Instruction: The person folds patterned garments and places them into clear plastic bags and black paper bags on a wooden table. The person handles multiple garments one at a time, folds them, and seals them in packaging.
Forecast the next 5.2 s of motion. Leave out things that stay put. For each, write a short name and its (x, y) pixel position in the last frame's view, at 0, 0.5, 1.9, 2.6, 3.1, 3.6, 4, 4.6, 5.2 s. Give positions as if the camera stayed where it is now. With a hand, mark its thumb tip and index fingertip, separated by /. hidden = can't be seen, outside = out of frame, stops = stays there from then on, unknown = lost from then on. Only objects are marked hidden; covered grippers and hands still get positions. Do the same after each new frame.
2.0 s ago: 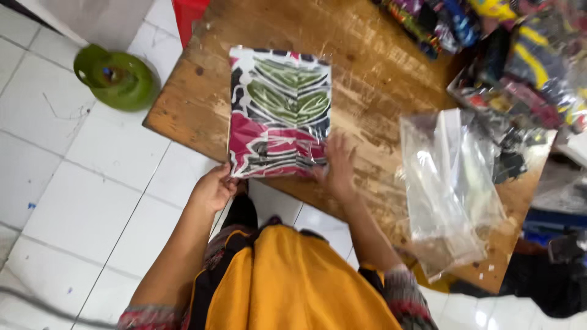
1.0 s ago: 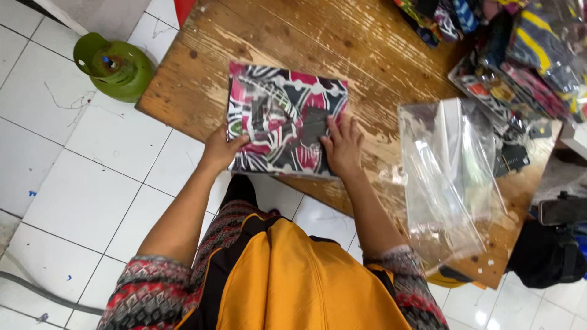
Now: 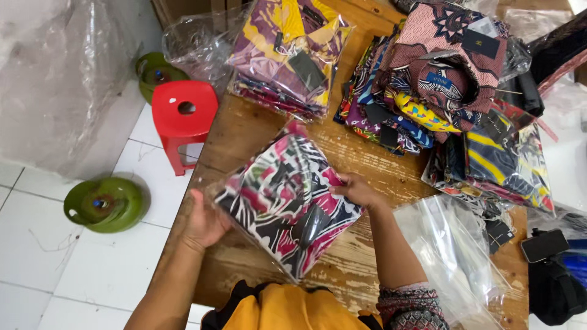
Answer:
pink, black and white garment in clear bag: (289, 200) (272, 180) (283, 29) (327, 61) hidden hidden hidden hidden hidden
stack of clear plastic bags: (449, 257) (449, 257) (449, 257) (437, 252) (424, 250) (410, 252) (398, 254) (422, 248) (400, 255)
left hand: (196, 195)/(233, 190) (247, 169)/(242, 158) (213, 35)/(224, 47) (341, 214)/(341, 208) (396, 254)/(384, 227) (400, 275)/(401, 262) (417, 291)/(412, 277) (451, 282)/(440, 268) (507, 272)/(496, 260)
right hand: (330, 191)/(327, 182) (314, 162)/(325, 164) (349, 61)/(347, 65) (397, 249)/(402, 241) (424, 255)/(425, 246) (469, 274)/(469, 266) (521, 272)/(519, 266) (548, 304)/(543, 298) (569, 276)/(563, 272)

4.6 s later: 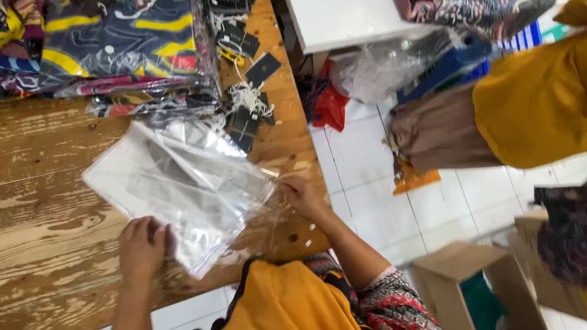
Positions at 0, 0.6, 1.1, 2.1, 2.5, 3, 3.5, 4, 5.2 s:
stack of clear plastic bags: (183, 192) (238, 185) outside stops
left hand: (158, 229)/(147, 220) (218, 182)/(208, 174) (286, 115)/(283, 110) outside outside outside outside outside outside
right hand: (282, 188)/(279, 182) (344, 128)/(338, 127) outside outside outside outside outside outside outside

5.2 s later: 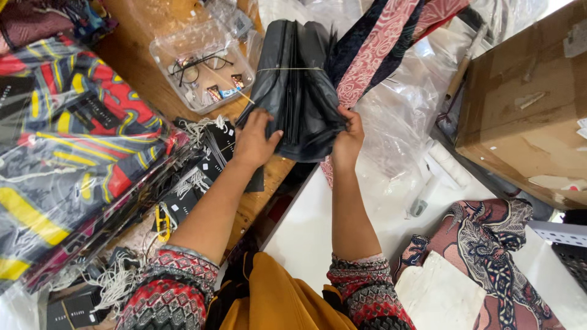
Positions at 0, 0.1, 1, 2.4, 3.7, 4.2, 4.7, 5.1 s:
rolled bundle of black bags: (293, 90) (294, 91) (291, 91) (290, 89) (284, 80) (277, 50) stops
dark gray bag with gold lettering: hidden hidden hidden hidden (267, 164) (321, 168) (243, 252) (61, 267)
dark gray bag with gold lettering: hidden hidden hidden hidden hidden hidden (249, 251) (83, 263)
left hand: (280, 133)/(270, 117) (288, 137)/(279, 120) (283, 123)/(281, 119) (288, 150)/(286, 160) (295, 134)/(291, 129) (287, 153)/(292, 144) (159, 209)/(168, 180) outside
right hand: (340, 135)/(339, 110) (339, 133)/(340, 110) (319, 146)/(324, 105) (335, 116)/(331, 99) (297, 192)/(292, 188) (385, 184)/(386, 170) (304, 191)/(290, 176) (130, 222)/(128, 207)

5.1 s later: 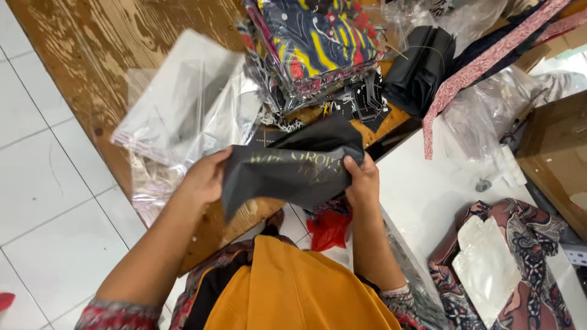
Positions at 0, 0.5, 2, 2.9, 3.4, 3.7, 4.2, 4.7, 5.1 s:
dark gray bag with gold lettering: (293, 167) (286, 53) (337, 99) outside outside outside outside outside outside
dark gray bag with gold lettering: (293, 172) (295, 57) (226, 122) stops
left hand: (233, 141)/(241, 143) (185, 2)/(177, 3) (188, 126)/(175, 109) (36, 58)/(30, 61) (45, 47)/(47, 50) outside/(0, 22) outside outside (47, 6)/(53, 3)
right hand: (348, 158)/(348, 147) (386, 24)/(389, 26) (358, 135)/(349, 123) (117, 64)/(130, 68) (125, 49)/(124, 55) outside outside (76, 15)/(76, 19) (69, 8)/(73, 12)

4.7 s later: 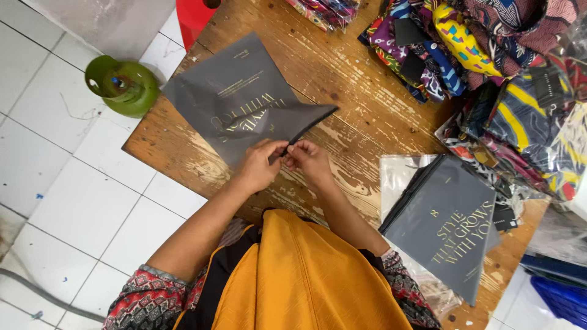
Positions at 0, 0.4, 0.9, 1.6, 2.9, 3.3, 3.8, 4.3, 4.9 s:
dark gray bag with gold lettering: (240, 105) (246, 102) (235, 109) (234, 120) (251, 102) (251, 102) (251, 102) (251, 102) (242, 106)
folded pink and maroon batik shirt: hidden hidden hidden outside (503, 31) (449, 90) (339, 140) (343, 162) (340, 180)
left hand: (281, 156)/(284, 141) (280, 156)/(280, 149) (269, 160)/(272, 149) (273, 181)/(278, 176) outside/(429, 21) (384, 93)/(379, 70) (322, 159)/(307, 141) (309, 169)/(304, 153) (272, 170)/(277, 155)
right hand: (290, 148)/(289, 151) (288, 145)/(289, 146) (285, 140)/(285, 144) (361, 111)/(363, 104) (504, 85)/(499, 78) (461, 122)/(463, 107) (361, 148)/(372, 118) (336, 171)/(342, 169) (346, 192)/(347, 181)

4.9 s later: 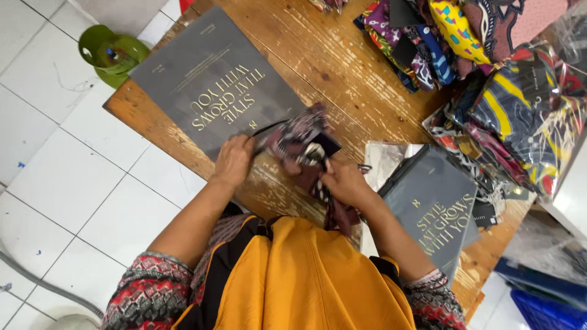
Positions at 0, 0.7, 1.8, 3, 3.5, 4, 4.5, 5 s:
dark gray bag with gold lettering: (218, 84) (216, 98) (222, 94) (292, 130) (288, 121) (281, 128) (298, 159) (338, 123)
folded pink and maroon batik shirt: (312, 165) (299, 187) (268, 187) (279, 221) (284, 206) (280, 214) (291, 188) (351, 138)
left hand: (249, 154)/(255, 138) (248, 171)/(266, 152) (247, 178)/(262, 164) (250, 209)/(243, 192) (246, 185)/(237, 176) (237, 192)/(234, 184) (244, 238)/(238, 234) (245, 100)/(238, 103)
right hand: (322, 180)/(325, 169) (280, 166)/(288, 161) (290, 157)/(290, 140) (325, 211)/(322, 212) (316, 191)/(319, 177) (318, 195)/(320, 189) (332, 248)/(330, 243) (415, 125)/(418, 129)

